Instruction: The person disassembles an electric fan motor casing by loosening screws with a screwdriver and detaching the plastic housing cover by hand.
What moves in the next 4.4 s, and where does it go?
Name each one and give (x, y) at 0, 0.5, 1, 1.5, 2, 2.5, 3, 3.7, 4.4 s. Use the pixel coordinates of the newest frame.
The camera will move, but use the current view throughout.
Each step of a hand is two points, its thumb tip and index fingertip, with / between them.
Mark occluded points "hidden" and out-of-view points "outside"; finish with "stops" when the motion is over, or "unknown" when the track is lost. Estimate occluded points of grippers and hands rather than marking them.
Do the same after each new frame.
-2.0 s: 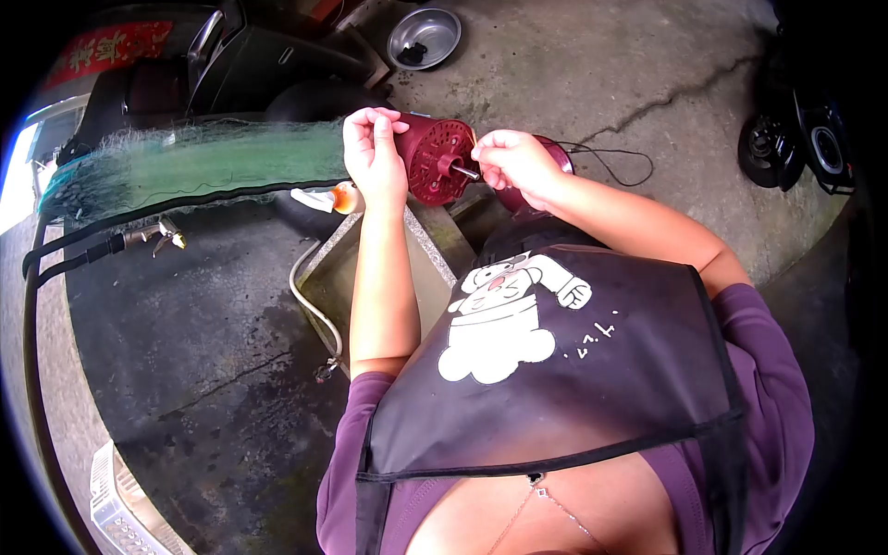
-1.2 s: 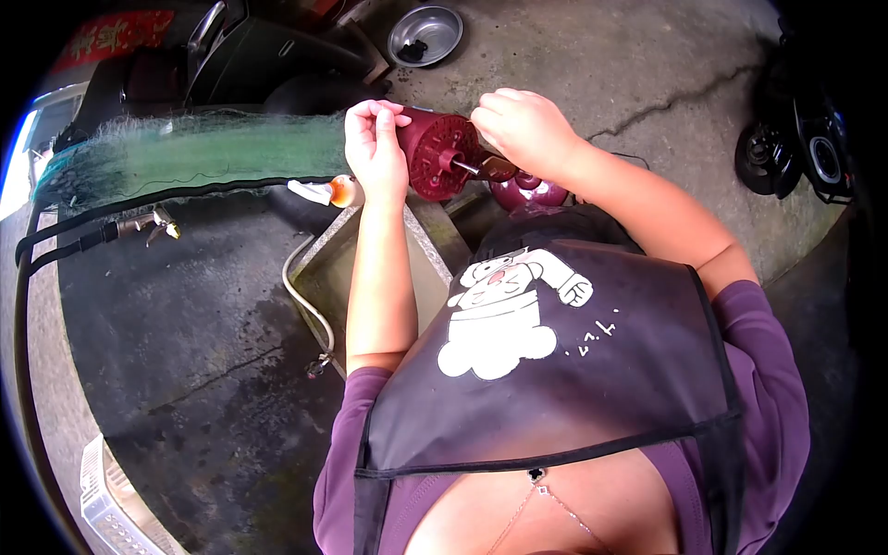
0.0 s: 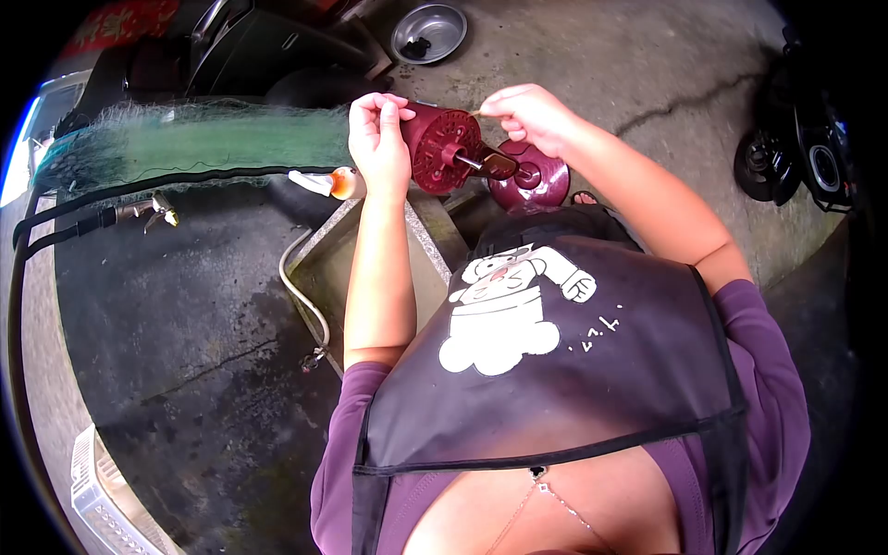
thin wooden toothpick: (476, 112) (477, 122) (473, 121) (480, 119) (476, 125) (476, 128) (490, 127) stops
right hand: (486, 108)/(486, 114) (485, 119)/(485, 117) (482, 118)/(486, 119) (489, 121)/(491, 117) (490, 135)/(487, 133) (482, 136)/(479, 132) (507, 131)/(506, 131) stops

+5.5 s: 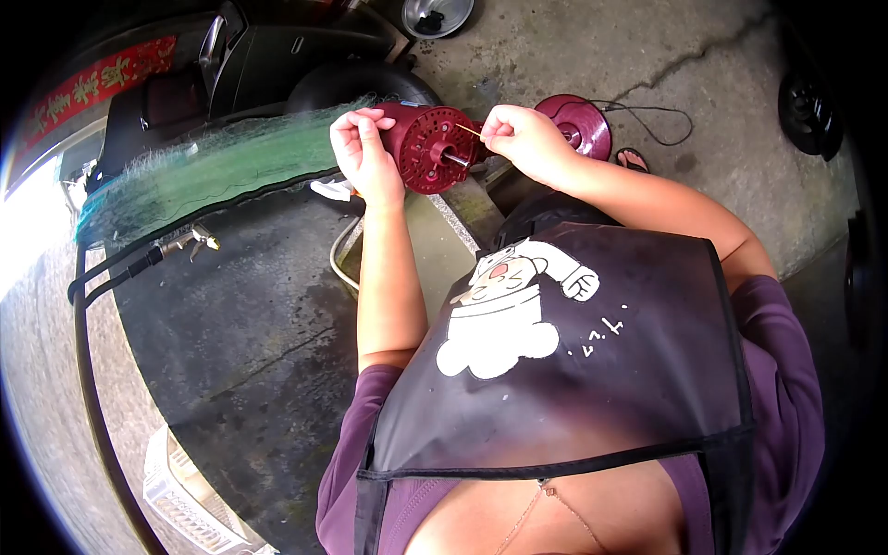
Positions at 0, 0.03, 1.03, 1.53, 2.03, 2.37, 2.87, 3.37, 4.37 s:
thin wooden toothpick: (470, 130) (471, 128) (467, 123) (465, 121) (462, 126) (452, 120) (453, 128) (459, 103) (460, 126)
right hand: (486, 143)/(488, 139) (486, 143)/(488, 140) (458, 120)/(464, 116) (479, 131)/(491, 126) (474, 130)/(486, 125) (465, 121)/(474, 116) (464, 130)/(472, 125) (464, 97)/(471, 98) (477, 132)/(489, 132)

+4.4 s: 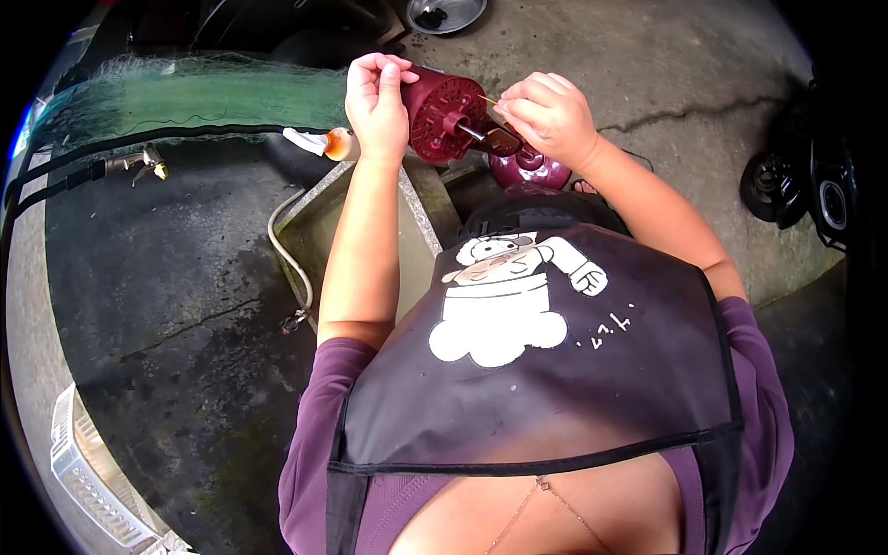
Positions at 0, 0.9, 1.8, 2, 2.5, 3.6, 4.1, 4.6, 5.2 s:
right hand: (503, 111)/(516, 114) (495, 105)/(505, 103) (512, 99)/(511, 97) (509, 100)/(508, 99) (483, 112)/(483, 109) (474, 104)/(484, 107) (494, 106)/(492, 107) (491, 94)/(494, 93) (518, 113)/(526, 113)

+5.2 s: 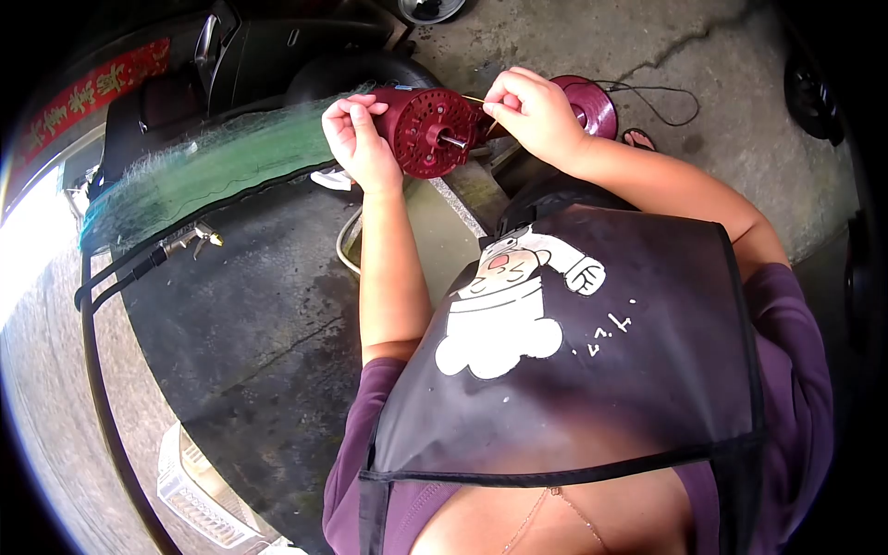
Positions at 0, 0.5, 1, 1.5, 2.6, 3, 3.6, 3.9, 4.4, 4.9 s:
thin wooden toothpick: (475, 99) (468, 102) (491, 104) (515, 198) hidden hidden hidden hidden hidden hidden
left hand: (356, 105)/(355, 103) (358, 104)/(355, 104) (316, 143)/(316, 137) (492, 227)/(492, 225) (498, 295)/(495, 294) (491, 265)/(484, 263) (454, 210)/(446, 209) (457, 210)/(449, 208) (506, 320)/(506, 319) (543, 371)/(544, 374)
right hand: (493, 106)/(501, 103) (483, 109)/(489, 104) (507, 105)/(506, 100) (534, 203)/(531, 198) (504, 294)/(504, 290) (570, 176)/(564, 180) (429, 166)/(401, 131) (440, 153)/(410, 131) (412, 215)/(405, 216) (517, 333)/(513, 338)

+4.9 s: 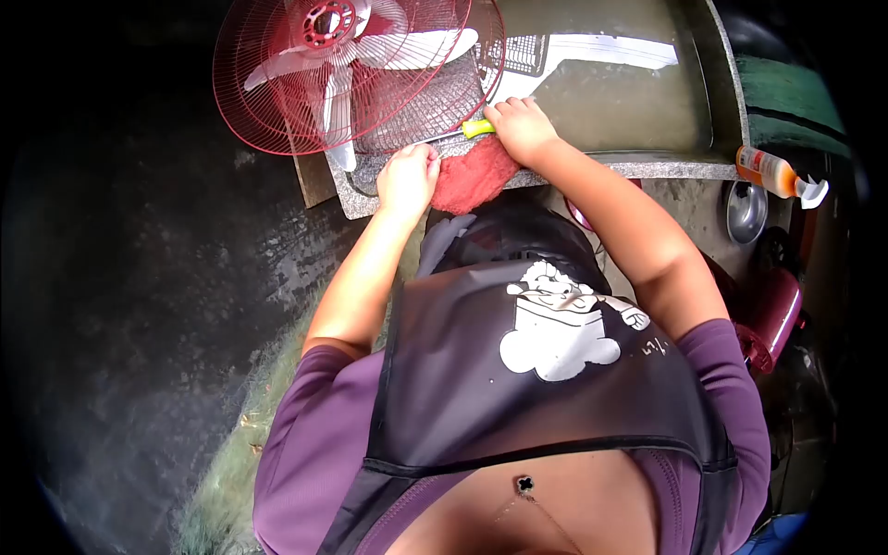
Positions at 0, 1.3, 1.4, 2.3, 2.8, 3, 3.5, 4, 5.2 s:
yellow-handled screwdriver: (470, 129) (667, 408) (673, 418) (706, 408) (716, 426) (718, 427) (712, 420) (720, 422) (729, 428)
left hand: (436, 161)/(428, 158) (568, 189)/(587, 164) (637, 212)/(662, 187) (787, 340)/(788, 326) (787, 327)/(787, 321) (787, 327)/(787, 321) (783, 337)/(784, 329) (784, 328)/(784, 315) (700, 394)/(694, 390)
right hand: (502, 127)/(493, 114) (646, 429)/(663, 409) (649, 437)/(668, 416) (685, 414)/(698, 410) (698, 423)/(711, 425) (696, 424)/(711, 428) (706, 436)/(710, 410) (695, 427)/(705, 425) (708, 438)/(714, 432)

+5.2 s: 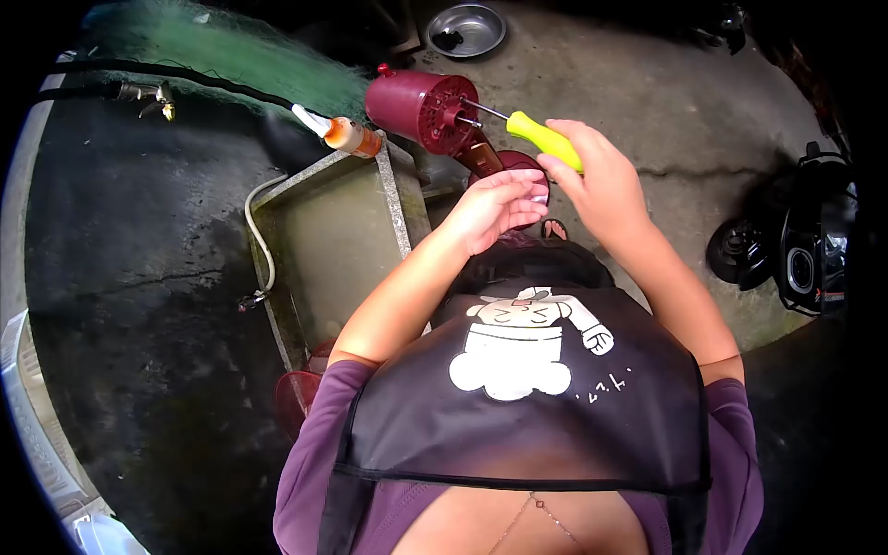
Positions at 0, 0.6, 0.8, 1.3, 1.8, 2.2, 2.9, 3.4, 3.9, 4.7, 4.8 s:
left hand: (525, 177)/(539, 171) (518, 115)/(539, 120) (511, 113)/(537, 117) (521, 115)/(530, 112) (521, 119)/(523, 110) (509, 118)/(516, 112) (513, 117)/(522, 112) (507, 115)/(518, 112) (508, 113)/(528, 110) (528, 117)/(541, 113) (530, 116)/(544, 111)
right hand: (553, 153)/(554, 134) (572, 145)/(562, 144) (562, 154)/(562, 128) (561, 163)/(560, 130) (555, 171)/(562, 126) (542, 170)/(554, 124) (555, 171)/(558, 124) (547, 173)/(556, 121) (559, 171)/(559, 130) (565, 160)/(564, 114) (566, 158)/(568, 117)

